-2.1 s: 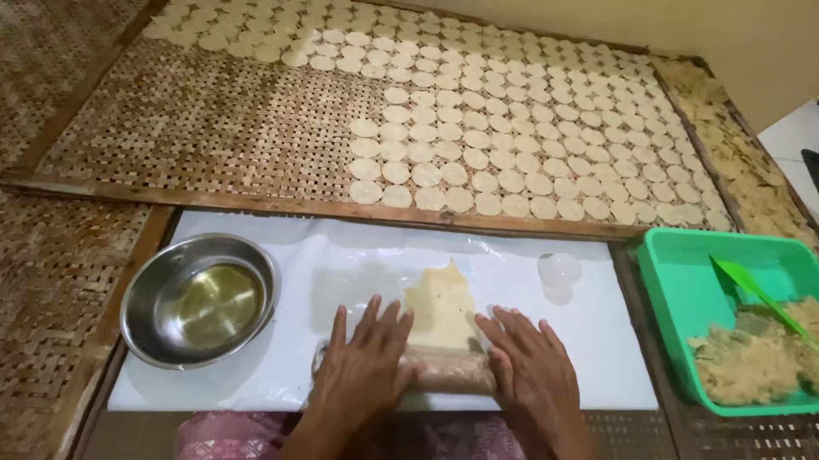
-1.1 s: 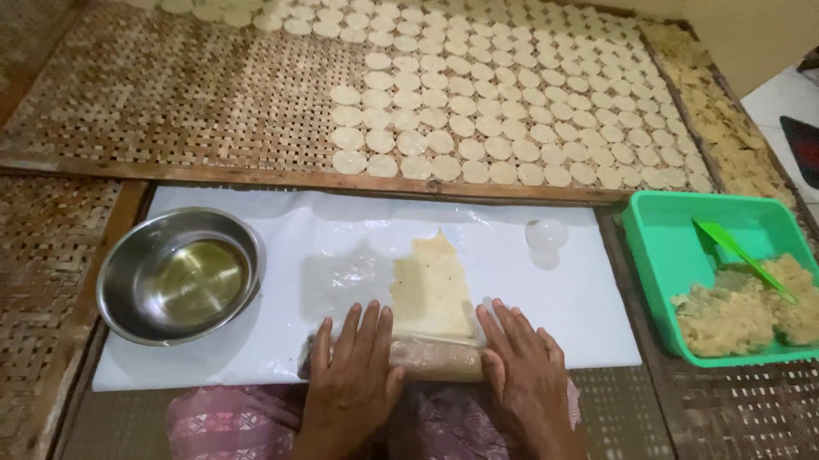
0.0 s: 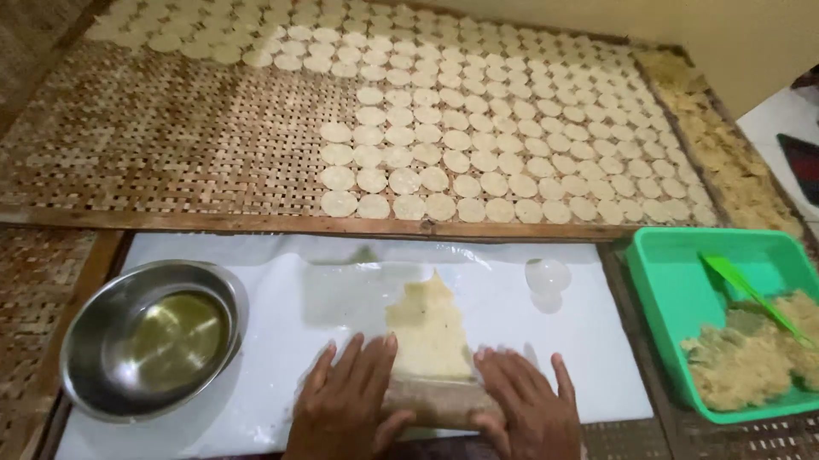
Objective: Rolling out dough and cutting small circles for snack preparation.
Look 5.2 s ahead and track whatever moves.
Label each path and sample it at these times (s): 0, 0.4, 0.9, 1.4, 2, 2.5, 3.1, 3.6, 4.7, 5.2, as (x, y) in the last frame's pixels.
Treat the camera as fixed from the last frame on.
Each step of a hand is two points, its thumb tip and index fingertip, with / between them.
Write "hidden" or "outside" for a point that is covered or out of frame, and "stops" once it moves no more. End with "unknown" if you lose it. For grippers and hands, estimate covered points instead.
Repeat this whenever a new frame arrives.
plastic-wrapped wooden rolling pin: (430, 401) (437, 338) (431, 379) (425, 403) (425, 415) (424, 371) (430, 308) (425, 353) (421, 363) (424, 332)
left hand: (412, 416)/(386, 342) (400, 298)/(392, 245) (394, 366)/(380, 310) (391, 407)/(373, 353) (390, 435)/(378, 373) (413, 386)/(379, 314) (399, 247)/(399, 196) (402, 344)/(382, 287) (401, 355)/(379, 301) (402, 306)/(382, 256)
right hand: (475, 412)/(485, 358) (477, 304)/(472, 279) (476, 364)/(474, 325) (483, 401)/(484, 355) (480, 449)/(476, 383) (466, 376)/(472, 331) (466, 261)/(464, 228) (465, 343)/(471, 293) (449, 325)/(457, 320) (453, 325)/(454, 285)

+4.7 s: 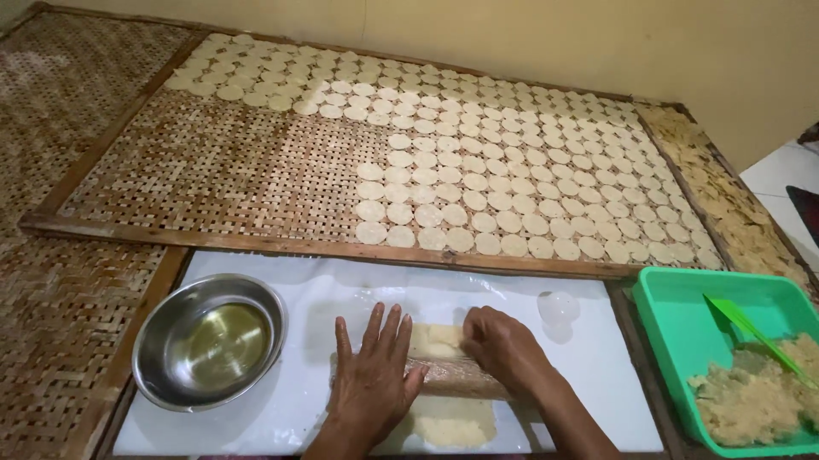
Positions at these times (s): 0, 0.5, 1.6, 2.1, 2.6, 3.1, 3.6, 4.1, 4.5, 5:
plastic-wrapped wooden rolling pin: (442, 377) (444, 349) (447, 328) (450, 341) (452, 373) (445, 361) (436, 330) (439, 300) (442, 304) (445, 355)
left hand: (423, 369)/(404, 318) (425, 323)/(407, 277) (413, 290)/(423, 238) (423, 320)/(422, 277) (424, 383)/(413, 332) (407, 391)/(409, 327) (418, 328)/(404, 274) (413, 270)/(409, 222) (412, 275)/(412, 228) (419, 380)/(402, 328)
right hand: (467, 344)/(475, 339) (471, 345)/(472, 307) (479, 291)/(478, 254) (495, 320)/(488, 279) (507, 375)/(509, 330) (488, 388)/(483, 332) (476, 318)/(474, 283) (477, 268)/(471, 232) (470, 269)/(473, 232) (499, 360)/(497, 321)

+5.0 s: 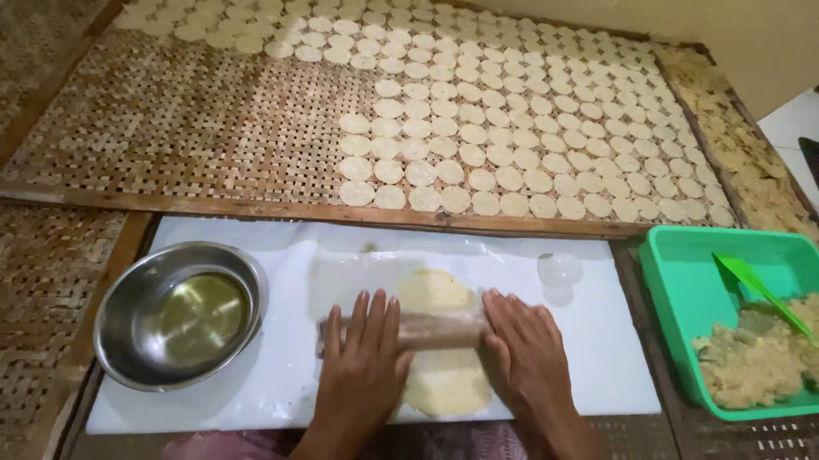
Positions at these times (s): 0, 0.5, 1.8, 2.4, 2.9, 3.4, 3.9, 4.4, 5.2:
plastic-wrapped wooden rolling pin: (436, 331) (437, 330) (417, 385) (428, 310) (447, 353) (446, 379) (451, 352) (449, 305) (430, 297)
left hand: (409, 356)/(391, 303) (417, 295)/(409, 240) (394, 397)/(374, 342) (401, 278)/(382, 225) (428, 352)/(404, 304) (426, 402)/(409, 343) (432, 362)/(419, 303) (428, 264)/(425, 210) (421, 312)/(398, 255)
right hand: (493, 335)/(491, 295) (472, 290)/(469, 254) (470, 375)/(472, 334) (453, 264)/(449, 229) (495, 336)/(492, 301) (505, 392)/(510, 349) (496, 353)/(509, 313) (482, 274)/(477, 246) (441, 306)/(446, 254)

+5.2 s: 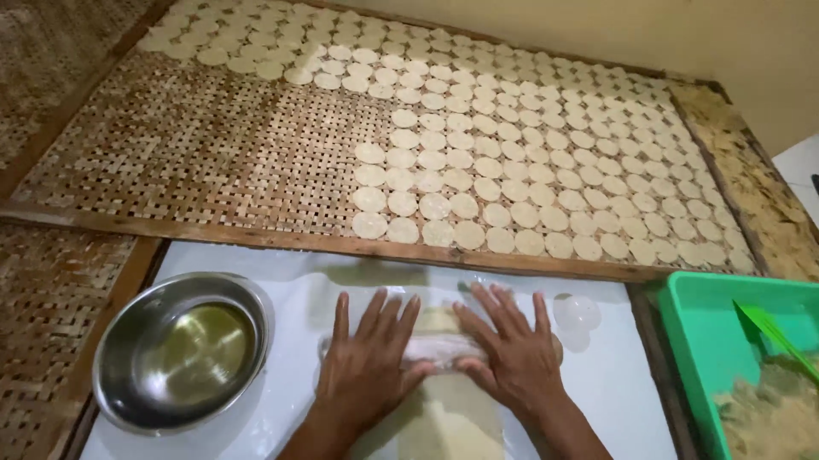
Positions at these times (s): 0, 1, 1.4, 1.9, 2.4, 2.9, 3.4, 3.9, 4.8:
plastic-wrapped wooden rolling pin: (443, 351) (440, 343) (440, 390) (438, 403) (426, 432) (423, 446) outside (656, 385) (652, 374)
left hand: (432, 368)/(409, 304) (415, 345)/(395, 296) (421, 366)/(404, 314) (408, 380)/(387, 332) (391, 433)/(373, 381) outside/(372, 409) outside/(392, 417) outside/(417, 451) (355, 404)/(374, 358)
right hand: (454, 361)/(460, 305) (456, 348)/(461, 297) (497, 372)/(490, 321) (488, 387)/(479, 345) (486, 436)/(476, 389) outside/(486, 420) outside/(471, 449) outside/(704, 437) (576, 340)/(574, 304)

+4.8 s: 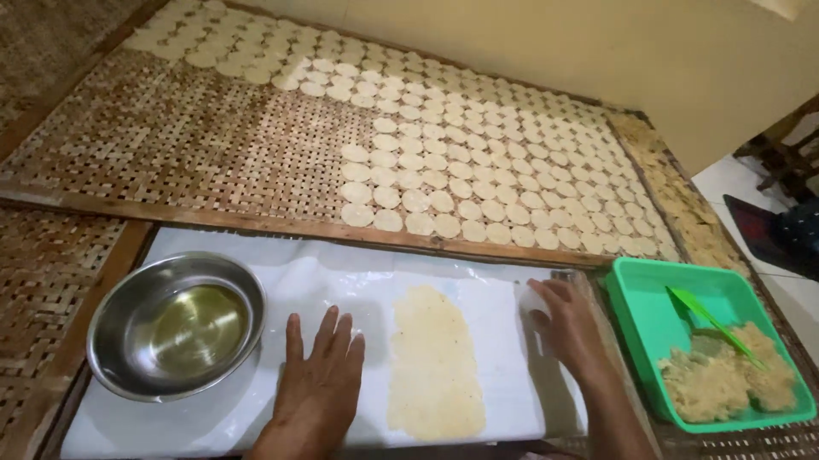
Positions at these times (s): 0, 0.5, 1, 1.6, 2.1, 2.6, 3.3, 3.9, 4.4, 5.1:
small translucent plastic cutter cup: (535, 300) (450, 294) (410, 299) (408, 300) (410, 301) (406, 303) (409, 299) (473, 279) (451, 314) (443, 313)
left hand: (341, 377)/(357, 336) (346, 374)/(353, 336) (352, 374)/(353, 338) (358, 378)/(360, 340) (359, 374)/(360, 343) (352, 379)/(351, 348) (353, 375)/(350, 353) (347, 382)/(348, 354) (345, 383)/(349, 355) (349, 377)/(351, 350)
right hand: (534, 319)/(531, 287) (455, 311)/(449, 271) (420, 318)/(401, 284) (419, 315)/(396, 281) (421, 315)/(399, 284) (416, 314)/(399, 281) (423, 319)/(395, 284) (479, 292)/(471, 255) (456, 333)/(446, 291) (451, 334)/(436, 295)

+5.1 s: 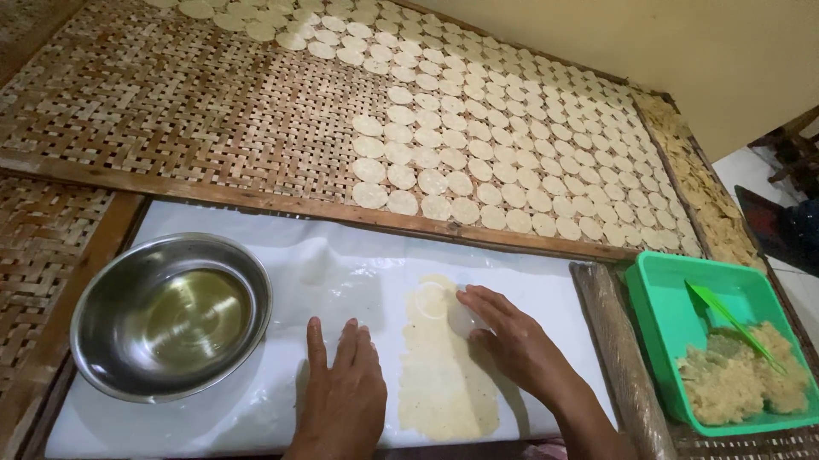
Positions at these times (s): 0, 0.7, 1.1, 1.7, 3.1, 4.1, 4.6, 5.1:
small translucent plastic cutter cup: (466, 314) (464, 320) (467, 319) (488, 294) (426, 333) (429, 334) (517, 327) (471, 344)
left hand: (362, 381)/(363, 349) (361, 385)/(365, 345) (360, 397)/(360, 356) (360, 390)/(363, 350) (360, 399)/(362, 351) (362, 387)/(362, 353) stops
right hand: (474, 338)/(459, 295) (474, 336)/(459, 296) (478, 339)/(460, 301) (503, 320)/(494, 280) (440, 349)/(420, 307) (443, 360)/(421, 318) (528, 342)/(520, 298) (481, 366)/(467, 321)

